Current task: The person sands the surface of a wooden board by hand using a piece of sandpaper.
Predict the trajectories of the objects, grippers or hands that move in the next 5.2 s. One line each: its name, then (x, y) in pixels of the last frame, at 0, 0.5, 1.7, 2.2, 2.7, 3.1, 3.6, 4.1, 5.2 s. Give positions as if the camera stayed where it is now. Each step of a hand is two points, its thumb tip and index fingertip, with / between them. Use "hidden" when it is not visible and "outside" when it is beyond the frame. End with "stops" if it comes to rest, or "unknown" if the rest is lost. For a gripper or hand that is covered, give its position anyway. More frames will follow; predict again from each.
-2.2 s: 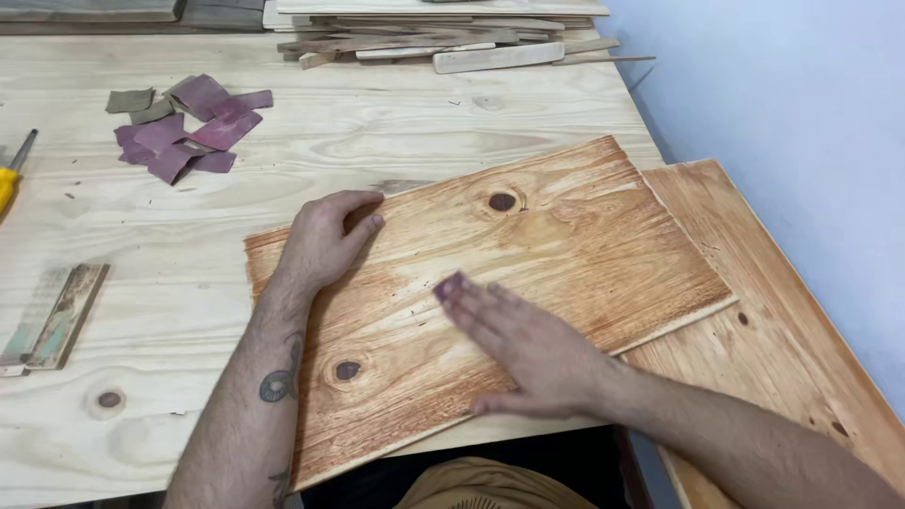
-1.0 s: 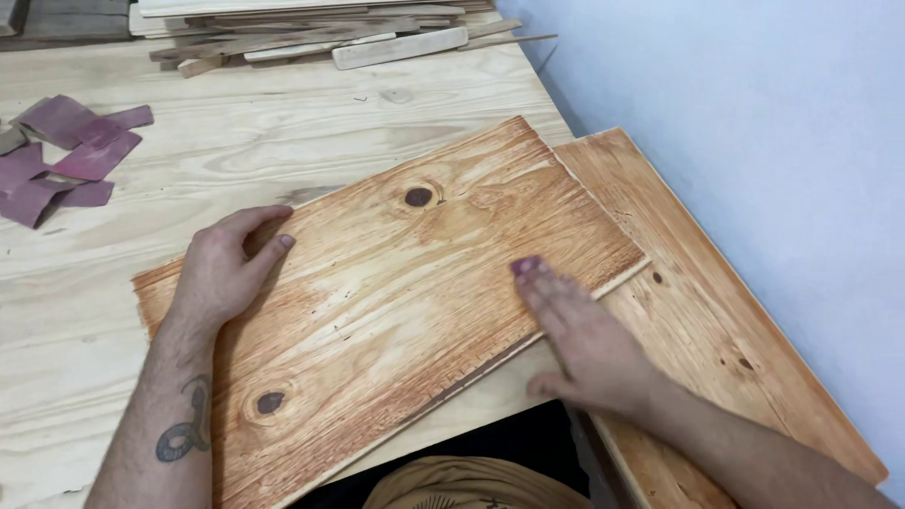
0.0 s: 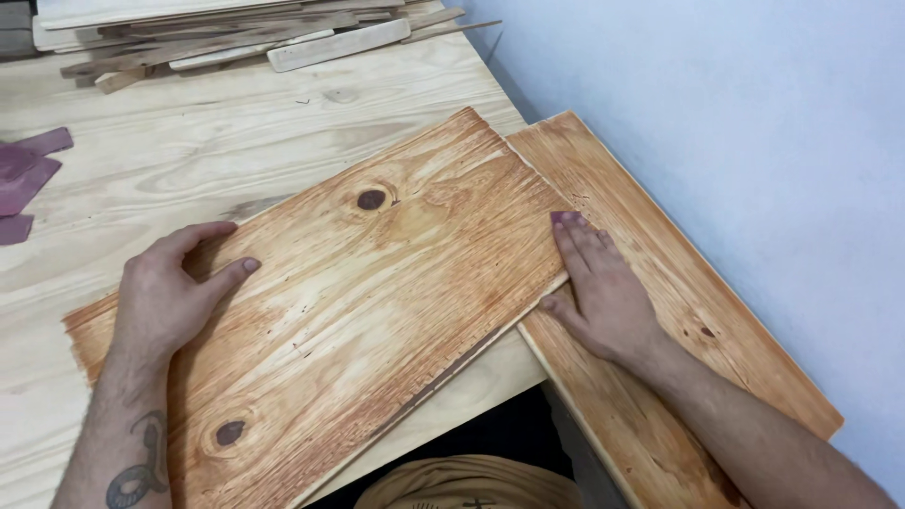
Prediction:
orange-stained wooden board with two dark knots: (344, 307) (348, 305) (365, 297) (363, 296) (361, 297) (364, 298) (362, 304) stops
small purple sandpaper piece: (566, 222) (485, 242) (246, 348) (256, 357) (326, 248) (417, 131) (443, 122) (401, 176) (398, 166)
left hand: (253, 264)/(232, 231) (257, 261)/(235, 230) (203, 247)/(227, 222) (204, 246)/(228, 224) (223, 247)/(229, 223) stops
right hand: (535, 315)/(548, 236) (477, 345)/(478, 249) (296, 465)/(254, 352) (320, 470)/(258, 351) (344, 352)/(328, 252) (381, 199)/(405, 141) (408, 187)/(429, 132) (396, 259)/(390, 190) (385, 248)/(384, 177)

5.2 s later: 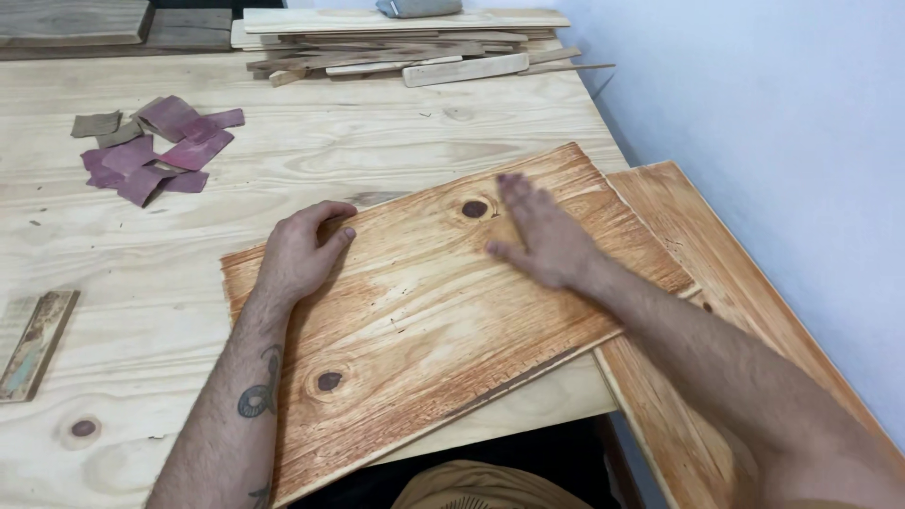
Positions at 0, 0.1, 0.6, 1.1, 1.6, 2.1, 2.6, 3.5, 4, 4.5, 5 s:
small purple sandpaper piece: (509, 184) (535, 153) (377, 211) (326, 255) (256, 359) (284, 407) (517, 278) (519, 268) (519, 266) (519, 267) (550, 277)
left hand: (349, 230)/(354, 208) (347, 227)/(355, 209) (294, 202)/(307, 194) (250, 193)/(272, 183) (172, 185)/(204, 186) (124, 187)/(146, 211) (328, 226)/(304, 256) (330, 224)/(301, 256) (336, 225)/(307, 257) stops
right hand: (482, 255)/(493, 192) (487, 214)/(515, 161) (368, 307)/(365, 233) (337, 360)/(317, 276) (318, 457)/(261, 377) outside/(284, 411) (510, 386)/(516, 287) (513, 366)/(511, 277) (515, 361)/(510, 275) (516, 359)/(511, 274) (537, 366)/(555, 276)

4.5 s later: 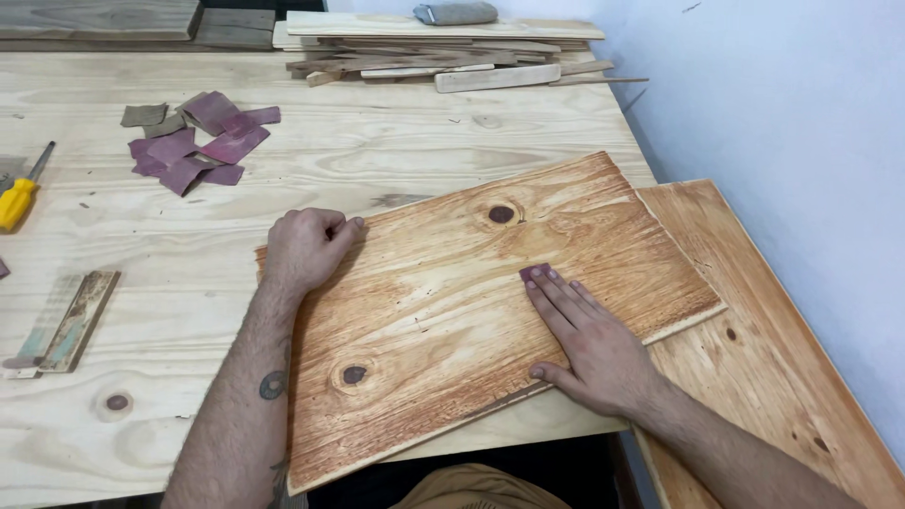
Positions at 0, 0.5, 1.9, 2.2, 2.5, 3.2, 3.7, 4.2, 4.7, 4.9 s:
small purple sandpaper piece: (536, 276) (567, 288) (520, 278) (524, 278) (566, 261) (543, 263) (507, 299) (483, 318) (535, 202) (439, 293)
left hand: (358, 222)/(328, 252) (359, 223)/(335, 252) (361, 224)/(341, 249) (362, 222)/(342, 249) (361, 224)/(341, 250) (364, 226)/(343, 251) (365, 227)/(345, 252) (366, 222)/(335, 253) (367, 227)/(346, 252) (368, 226)/(345, 251)
right hand: (526, 368)/(527, 282) (547, 377)/(571, 288) (506, 376)/(513, 288) (504, 369)/(522, 286) (535, 348)/(552, 275) (519, 353)/(531, 273) (497, 413)/(503, 311) (482, 428)/(485, 315) (502, 273)/(530, 209) (450, 404)/(440, 299)

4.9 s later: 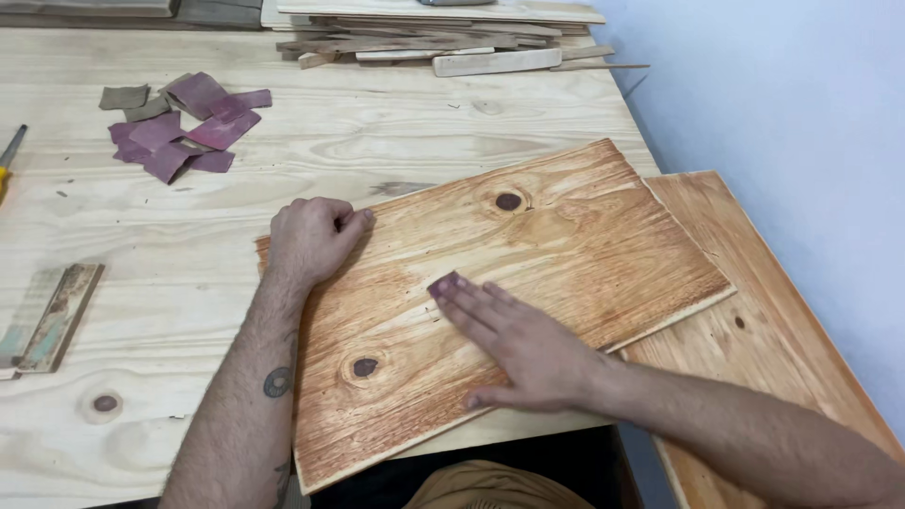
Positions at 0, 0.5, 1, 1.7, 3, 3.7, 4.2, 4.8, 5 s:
orange-stained wooden board with two dark knots: (484, 291) (483, 291) (483, 292) (485, 286) (531, 276) stops
small purple sandpaper piece: (445, 287) (476, 247) (513, 188) (383, 311) (360, 199) (333, 206) (335, 253) (358, 306) (333, 197)
left hand: (368, 218)/(344, 244) (368, 216)/(345, 244) (366, 215)/(344, 242) (271, 211)/(239, 230) (310, 202)/(321, 195) (293, 193)/(308, 188) (291, 189)/(308, 187) (299, 188)/(313, 187) (301, 189)/(315, 188)
right hand: (460, 401)/(445, 294) (471, 338)/(475, 253) (481, 268)/(503, 196) (398, 418)/(384, 314) (337, 288)/(348, 213) (295, 287)/(323, 213) (326, 354)/(327, 263) (338, 415)/(346, 316) (317, 274)/(330, 210)

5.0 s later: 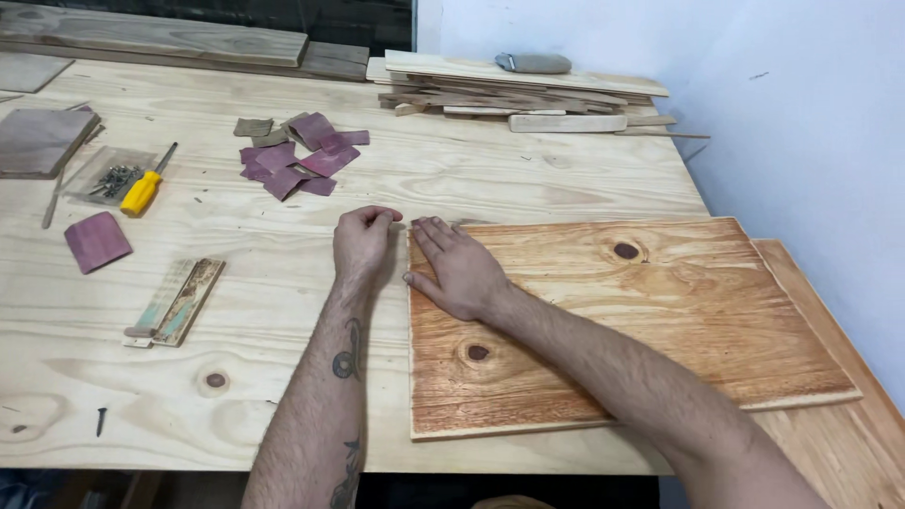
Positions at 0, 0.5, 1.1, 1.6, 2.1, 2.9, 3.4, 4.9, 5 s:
orange-stained wooden board with two dark knots: (605, 317) (605, 317) (605, 317) (608, 310) (603, 313) (602, 315) (584, 328) (529, 307) (522, 309)
small purple sandpaper piece: (424, 225) (432, 294) (444, 340) (469, 368) (484, 282) (504, 359) (498, 316) (564, 262) (558, 246)
left hand: (391, 216)/(402, 216) (390, 216)/(401, 217) (397, 218)/(403, 217) (399, 217)/(404, 221) (399, 222)/(401, 225) (484, 259)/(482, 220) (469, 276)/(456, 241) (586, 346)/(577, 285) (597, 333)/(577, 268)
right hand: (402, 291)/(417, 236) (395, 375)/(420, 301) (423, 422)/(432, 345) (444, 425)/(454, 365) (457, 364)/(479, 285) (498, 466)/(501, 359) (498, 401)/(496, 320) (716, 285)/(723, 258) (716, 287)/(722, 260)

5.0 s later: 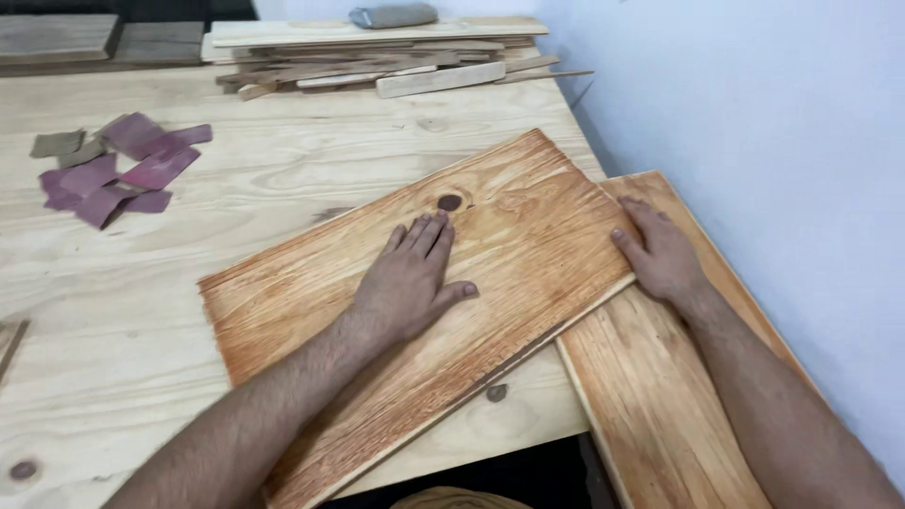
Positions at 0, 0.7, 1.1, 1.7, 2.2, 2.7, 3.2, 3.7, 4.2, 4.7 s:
small purple sandpaper piece: (437, 221) (642, 255) (627, 227) (622, 219) (639, 230) (580, 169) (571, 156) (544, 134) (642, 235) (642, 253)
left hand: (490, 306)/(465, 240) (644, 295)/(642, 258) (642, 292)/(632, 246) (649, 301)/(640, 245) (642, 309)/(641, 249) (611, 250)/(592, 191) (589, 207)/(574, 160) (574, 173)/(556, 138) (624, 288)/(635, 243) (625, 293)/(629, 248)
right hand: (611, 229)/(616, 199) (762, 186)/(674, 173) (764, 181)/(667, 169) (753, 179)/(663, 171) (752, 176)/(657, 169) (759, 183)/(649, 172) (757, 182)/(649, 169) stops

